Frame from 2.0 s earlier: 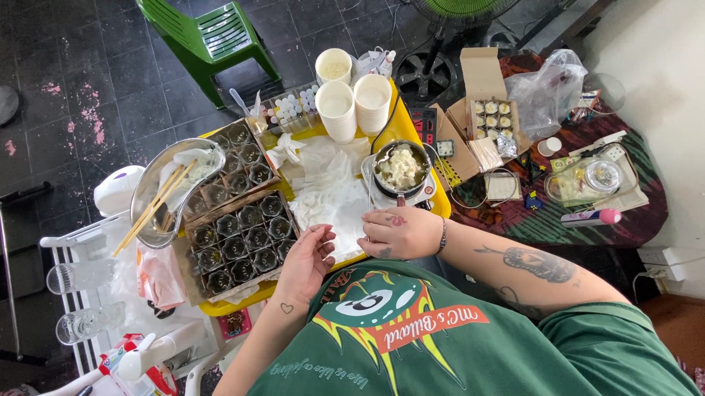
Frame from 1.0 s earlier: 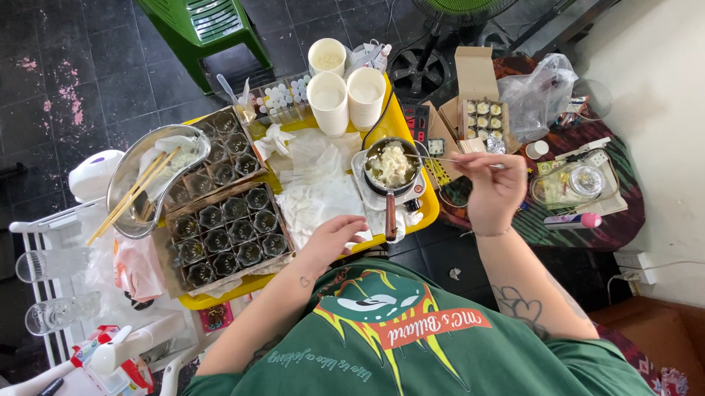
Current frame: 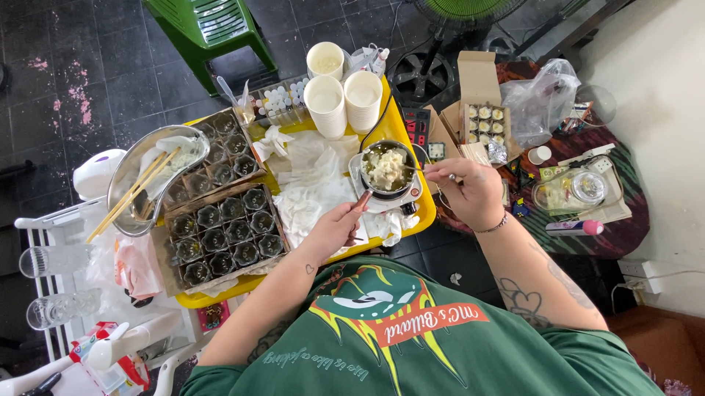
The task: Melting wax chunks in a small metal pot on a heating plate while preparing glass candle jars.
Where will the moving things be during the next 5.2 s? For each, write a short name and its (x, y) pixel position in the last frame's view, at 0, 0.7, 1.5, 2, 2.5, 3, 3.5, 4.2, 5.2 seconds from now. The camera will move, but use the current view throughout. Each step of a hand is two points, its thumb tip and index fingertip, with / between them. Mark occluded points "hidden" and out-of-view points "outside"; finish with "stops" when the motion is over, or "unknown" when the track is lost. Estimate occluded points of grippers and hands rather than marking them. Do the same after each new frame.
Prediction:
small metal pot with wooden handle: (388, 168) (384, 173) (386, 172) (385, 172) (385, 172) (384, 173) (386, 173) (376, 180) (382, 174)
thin metal stirring spoon: (421, 171) (416, 192) (415, 212) (419, 191) (410, 188) (411, 171) (410, 191) (365, 172) (393, 147)
right hand: (433, 174)/(444, 171) (425, 193)/(439, 194) (418, 219)/(434, 225) (435, 196)/(443, 199) (422, 194)/(426, 200) (429, 180)/(435, 184) (426, 202)/(429, 203) (364, 167)/(361, 164) (399, 128)/(408, 126)

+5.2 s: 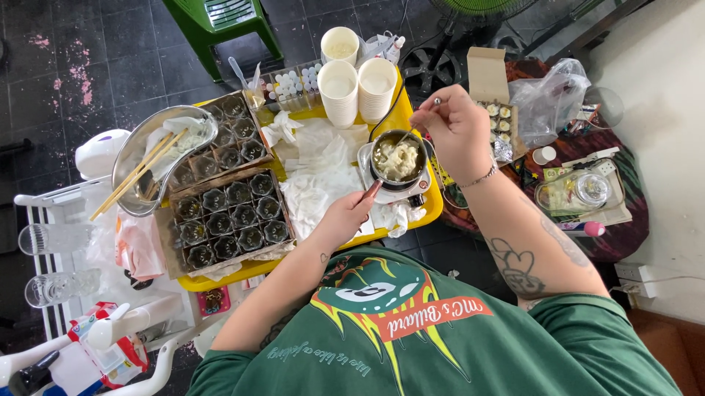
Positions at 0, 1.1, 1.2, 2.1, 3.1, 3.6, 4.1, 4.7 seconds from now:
thin metal stirring spoon: (412, 130) hidden hidden (400, 196) (427, 188) (428, 179) (421, 176) (422, 169)
left hand: (371, 200)/(376, 205) (372, 202)/(373, 212) (371, 202)/(373, 211) (370, 200)/(375, 208) (366, 206)/(370, 213) (362, 204)/(365, 213) (358, 198)/(360, 208) (357, 199)/(356, 210)
right hand: (419, 111)/(428, 109) (350, 165)/(338, 159) (362, 182)/(345, 177) (417, 211)/(405, 212) (445, 194)/(442, 199) (446, 191)/(451, 193) (438, 189)/(445, 190) (440, 173)/(441, 178)

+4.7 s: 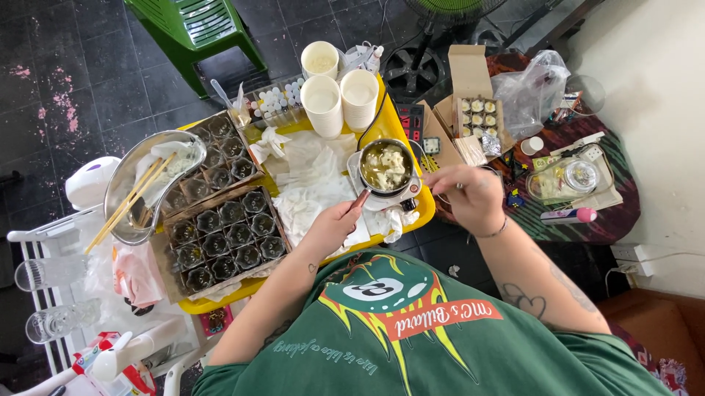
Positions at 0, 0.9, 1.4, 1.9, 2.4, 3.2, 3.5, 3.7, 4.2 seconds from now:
thin metal stirring spoon: (422, 179) (367, 131) (403, 140) (401, 150) (405, 183) (375, 142) (394, 148) (401, 162) (370, 173)
right hand: (439, 182)/(442, 187) (363, 98)/(361, 99) (417, 132)/(412, 130) (407, 142)/(404, 142) (410, 188)/(407, 186) (384, 144)/(372, 137) (403, 144)/(399, 138) (406, 158)/(403, 154) (373, 176)/(368, 175)

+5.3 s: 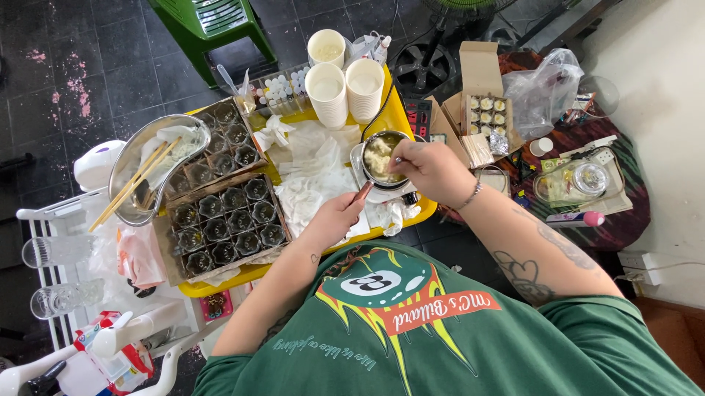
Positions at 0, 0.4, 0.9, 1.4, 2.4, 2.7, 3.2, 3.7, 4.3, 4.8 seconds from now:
thin metal stirring spoon: (395, 164) (379, 158) (406, 148) (382, 160) (388, 159) (382, 153) (406, 150) (391, 171) (400, 154) (397, 172)
right hand: (396, 168)/(395, 166) (391, 154)/(378, 153) (408, 147)/(405, 141) (382, 161)/(380, 157) (388, 163)/(386, 159) (390, 153)/(382, 146) (403, 147)/(407, 141) (395, 174)/(386, 170) (402, 155)/(405, 152) (402, 174)/(397, 169)

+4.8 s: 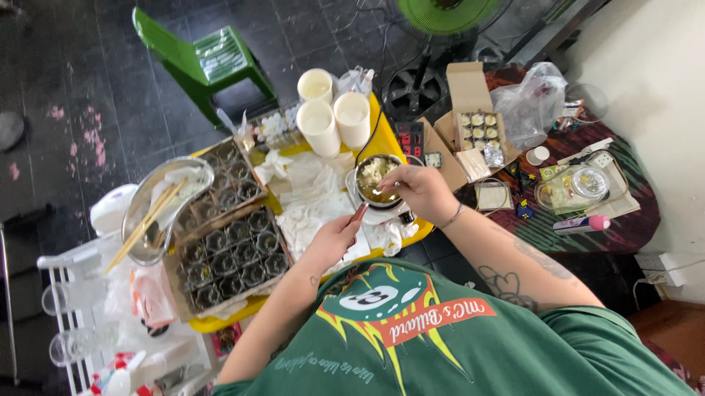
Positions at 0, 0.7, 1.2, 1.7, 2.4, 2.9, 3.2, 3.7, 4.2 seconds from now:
thin metal stirring spoon: (387, 188) (409, 180) (392, 187) (408, 182) (396, 179) (402, 190) (388, 183) (395, 188) (378, 184)
right hand: (393, 189)/(387, 185) (409, 187)/(410, 185) (399, 190)/(395, 185) (413, 182)/(415, 183) (401, 185)/(399, 181) (405, 194)/(403, 192) (395, 184)/(393, 181) (397, 187)/(399, 186) (385, 187)/(382, 186)

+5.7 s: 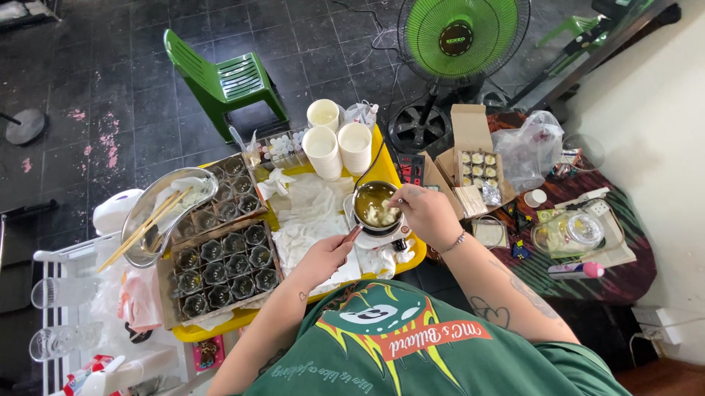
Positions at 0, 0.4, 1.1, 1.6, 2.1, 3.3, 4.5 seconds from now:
thin metal stirring spoon: (391, 205) (387, 206) (376, 204) (381, 210) (386, 198) (389, 208) (387, 219)
right hand: (397, 204)/(394, 202) (388, 208)/(391, 208) (385, 210)/(378, 206) (384, 213)/(383, 212) (401, 206)/(402, 203) (401, 219)/(398, 217) (400, 234)/(391, 234)

